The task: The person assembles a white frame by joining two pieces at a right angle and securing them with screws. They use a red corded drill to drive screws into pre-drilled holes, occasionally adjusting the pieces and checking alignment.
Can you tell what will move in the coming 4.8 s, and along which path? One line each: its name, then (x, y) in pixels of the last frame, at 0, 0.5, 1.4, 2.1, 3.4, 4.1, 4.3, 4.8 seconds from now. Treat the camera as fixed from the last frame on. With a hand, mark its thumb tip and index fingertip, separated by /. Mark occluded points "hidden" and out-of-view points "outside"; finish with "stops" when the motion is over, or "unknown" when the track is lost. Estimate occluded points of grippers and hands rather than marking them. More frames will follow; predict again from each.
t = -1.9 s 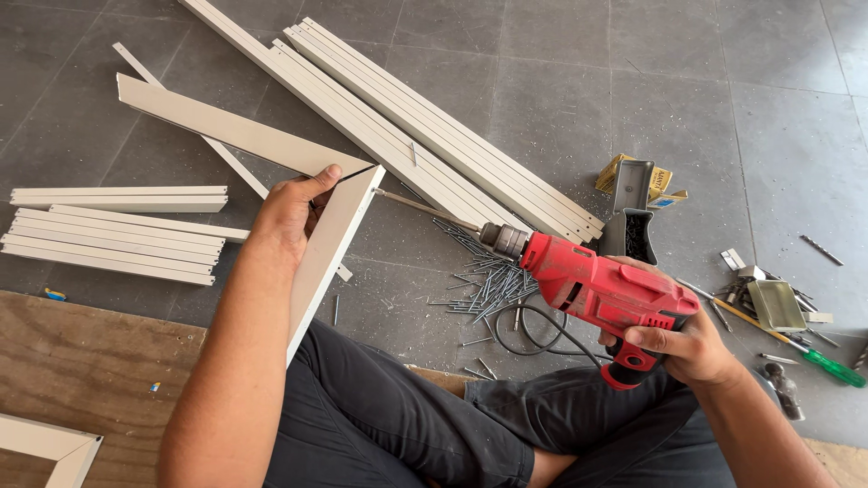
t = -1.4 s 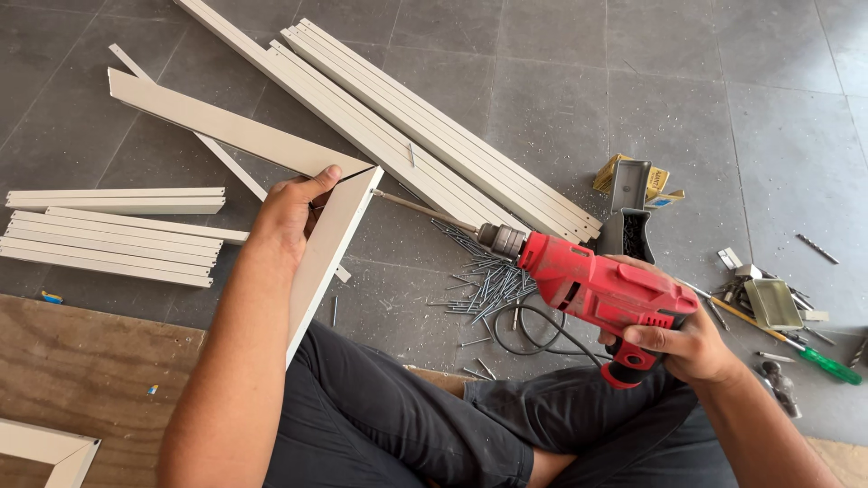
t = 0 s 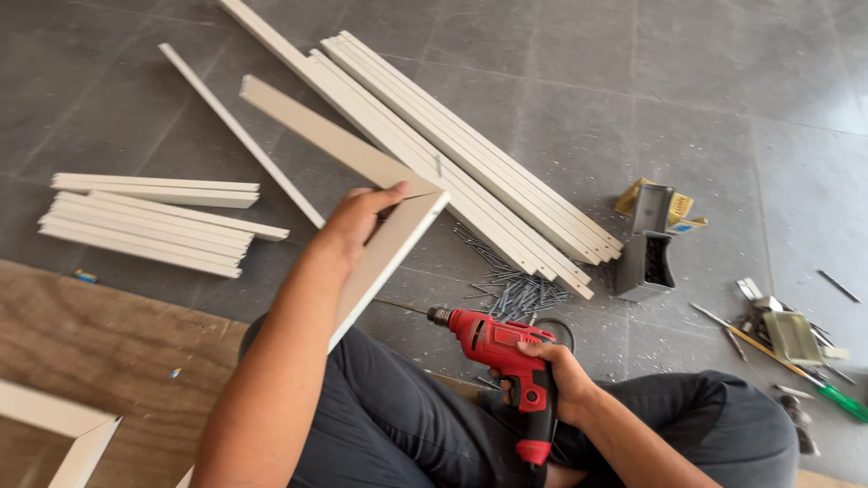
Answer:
red corded drill: (505, 350) (488, 338) stops
white mitered frame: (384, 258) (381, 264) outside outside outside (290, 21) (282, 18) outside
left hand: (404, 185)/(413, 200) (414, 183)/(424, 209) (184, 185)/(228, 168) (242, 63)/(275, 54) (457, 117)/(442, 74) (451, 118)/(438, 73) (451, 117)/(440, 70) (461, 115)/(451, 75)
right hand: (524, 344)/(501, 352) (477, 240)/(479, 188) (403, 203)/(419, 165) (384, 121)/(412, 102) (468, 82)/(485, 67) (662, 233)/(662, 219) (653, 254)/(649, 244) (627, 177)/(625, 169)

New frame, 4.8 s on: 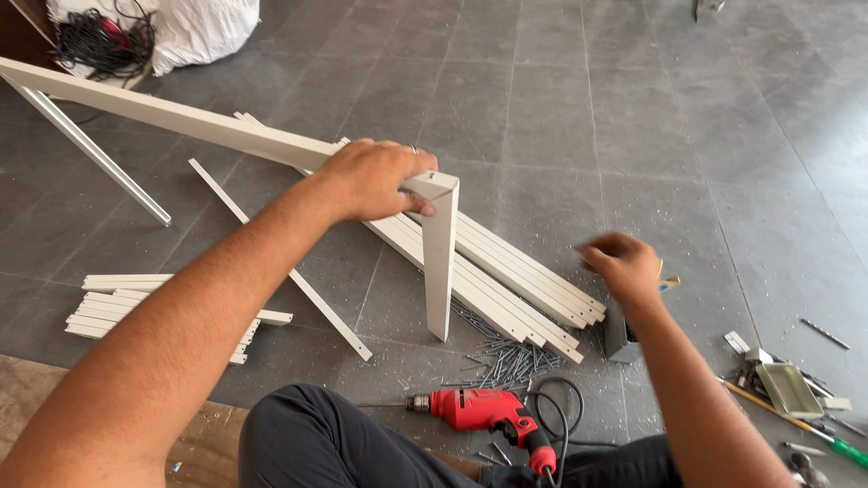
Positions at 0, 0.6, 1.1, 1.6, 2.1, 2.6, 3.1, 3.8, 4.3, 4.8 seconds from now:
red corded drill: (486, 411) (486, 411) (486, 411) (486, 411) (486, 411) (486, 411) (486, 411) (498, 369) (719, 354) (691, 352)
right hand: (589, 251)/(588, 244) (480, 194)/(478, 184) (473, 197)/(469, 187) (472, 189)/(467, 190) (468, 179)/(471, 188) (459, 178)/(467, 197) (511, 365)/(519, 371) (524, 373)/(536, 366) (763, 410)/(690, 343) (727, 389)/(686, 337)

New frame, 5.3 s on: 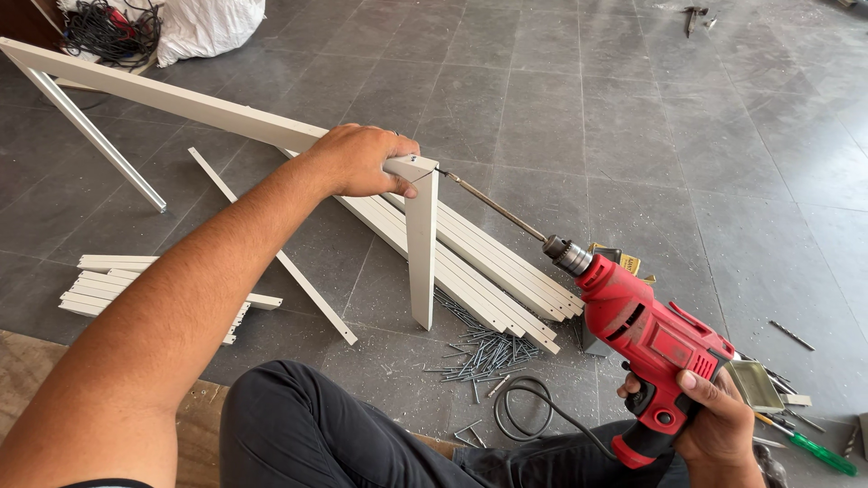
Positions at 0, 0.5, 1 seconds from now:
red corded drill: (651, 336) (687, 294) (694, 279)
right hand: (685, 374)/(655, 329) (726, 337)/(687, 301) (734, 341)/(721, 270)

